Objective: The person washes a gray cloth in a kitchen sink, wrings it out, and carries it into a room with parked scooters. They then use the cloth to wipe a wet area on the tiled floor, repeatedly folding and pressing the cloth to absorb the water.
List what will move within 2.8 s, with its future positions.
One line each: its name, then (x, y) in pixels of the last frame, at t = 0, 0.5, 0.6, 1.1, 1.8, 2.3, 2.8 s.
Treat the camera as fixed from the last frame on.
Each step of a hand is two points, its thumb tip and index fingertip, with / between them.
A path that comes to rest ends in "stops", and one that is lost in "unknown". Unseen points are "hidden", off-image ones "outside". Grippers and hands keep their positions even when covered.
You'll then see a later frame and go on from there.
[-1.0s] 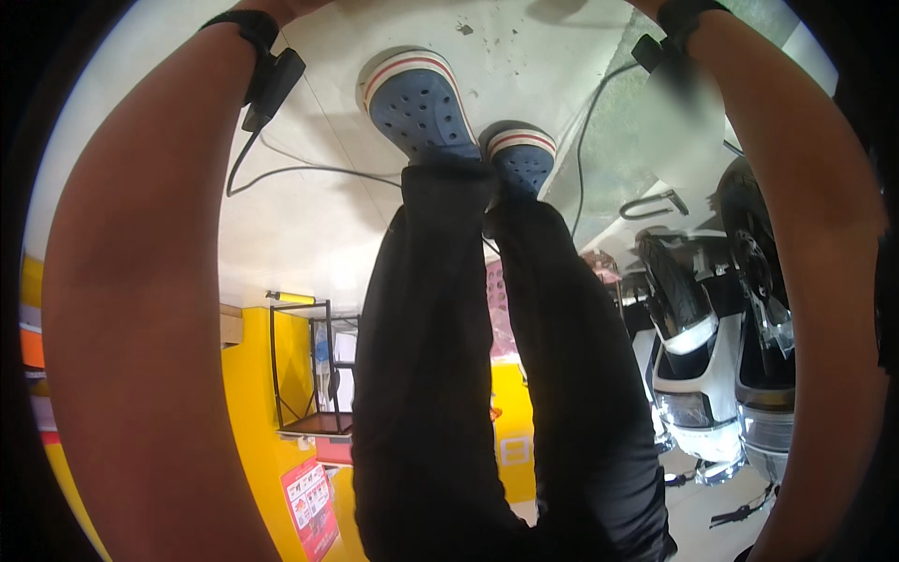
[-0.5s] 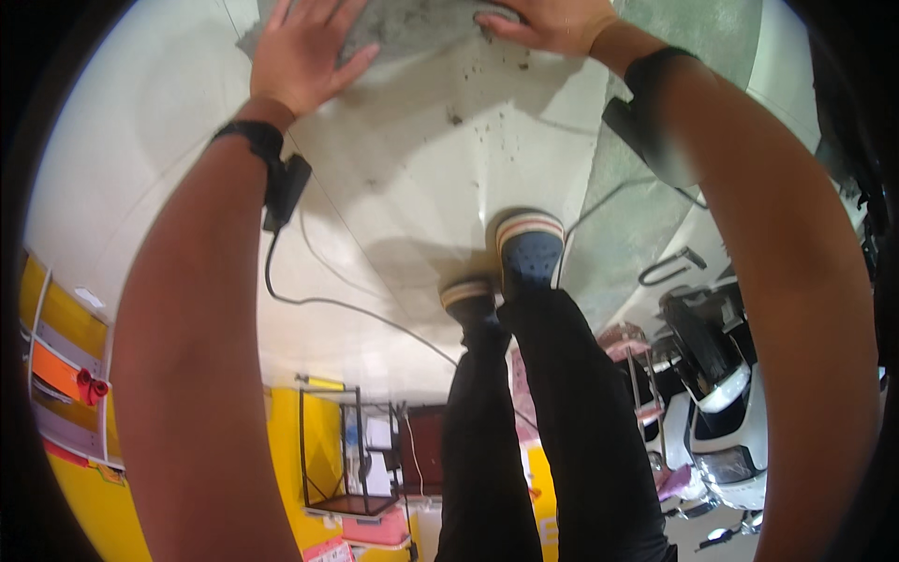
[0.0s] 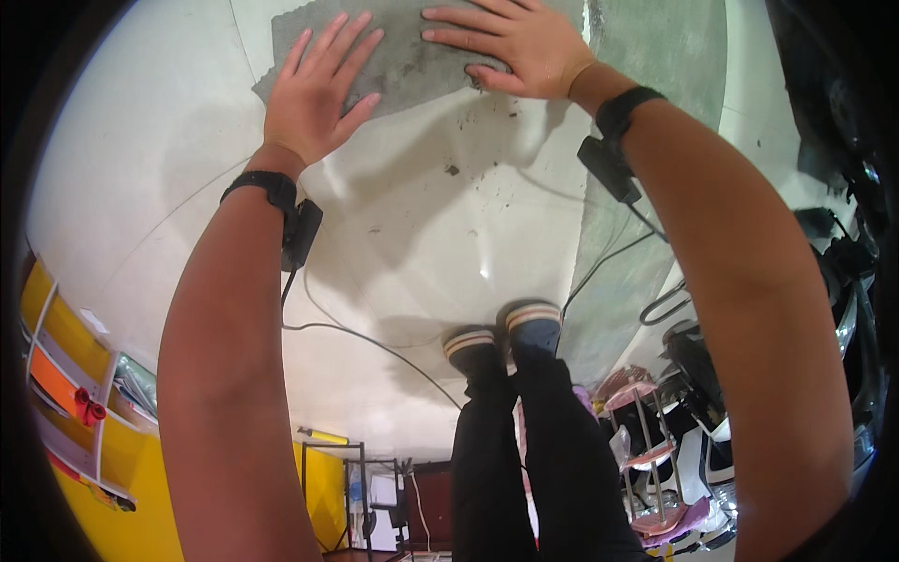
gray cloth: (407, 49) (407, 50) (405, 44) (436, 110) (456, 228) (467, 248) (472, 266)
left hand: (370, 88)/(381, 30) (368, 84)/(383, 32) (368, 83)/(379, 25) (389, 142)/(402, 98) (430, 260)/(430, 226) (459, 268)/(442, 236) (461, 289)/(446, 253)
right hand: (473, 74)/(428, 34) (476, 68)/(430, 28) (475, 62)/(430, 22) (493, 135)/(451, 105) (493, 256)/(466, 233) (485, 259)/(465, 234) (470, 290)/(462, 252)

